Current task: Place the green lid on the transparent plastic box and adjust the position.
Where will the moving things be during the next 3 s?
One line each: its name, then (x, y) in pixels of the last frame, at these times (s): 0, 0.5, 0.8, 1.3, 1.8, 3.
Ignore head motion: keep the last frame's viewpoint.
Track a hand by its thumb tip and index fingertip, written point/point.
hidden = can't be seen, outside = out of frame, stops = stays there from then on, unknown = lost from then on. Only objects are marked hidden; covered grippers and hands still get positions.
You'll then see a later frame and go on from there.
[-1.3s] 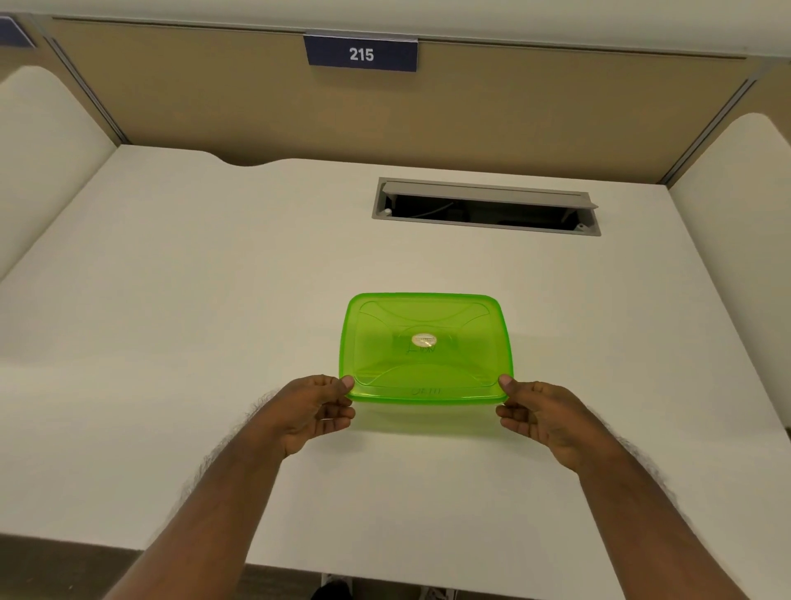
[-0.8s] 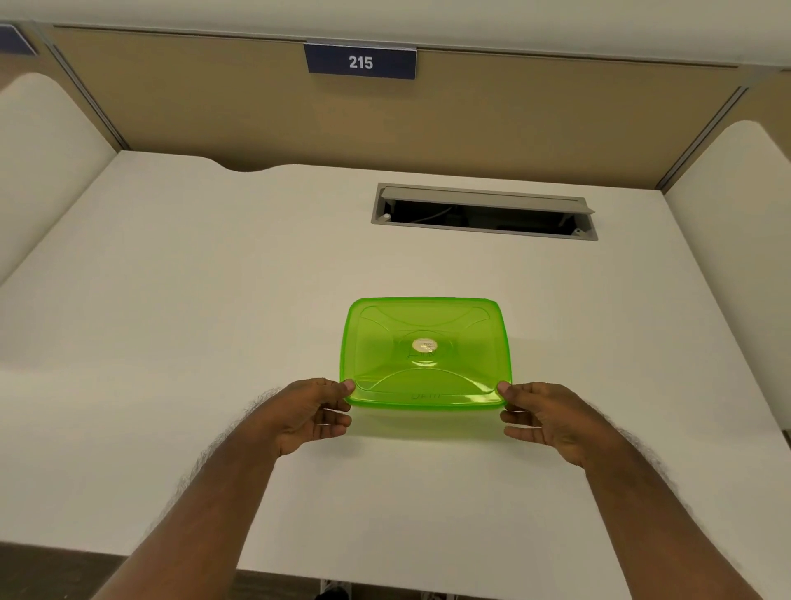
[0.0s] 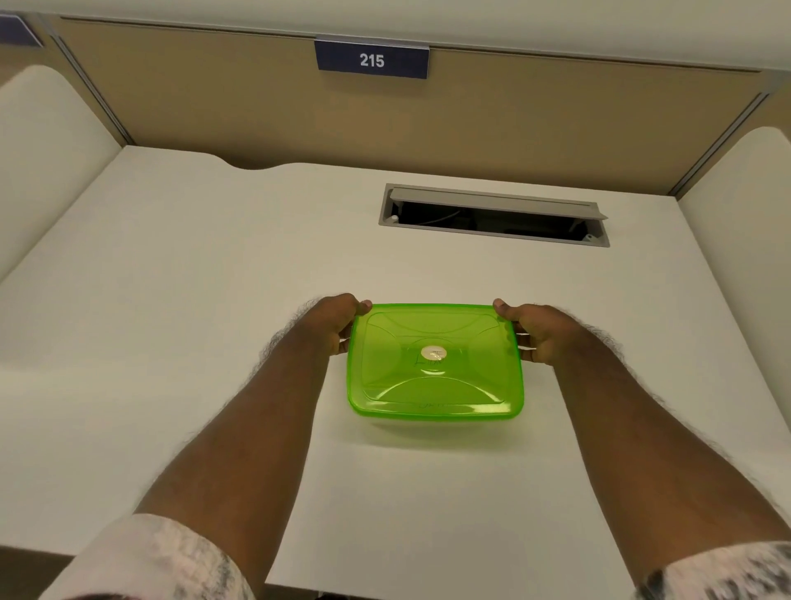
transparent plastic box with green lid: (435, 361) (435, 362) (435, 362) (434, 362) (448, 360) (616, 296)
left hand: (370, 307)/(367, 313) (372, 305)/(366, 317) (358, 330)/(358, 341) (396, 423)/(403, 434) (418, 401)/(415, 412) (565, 297)/(560, 281)
right hand: (490, 305)/(495, 321) (492, 306)/(493, 325) (505, 326)/(498, 334) (496, 310)/(492, 317) (525, 332)/(522, 339) (667, 346)/(662, 344)

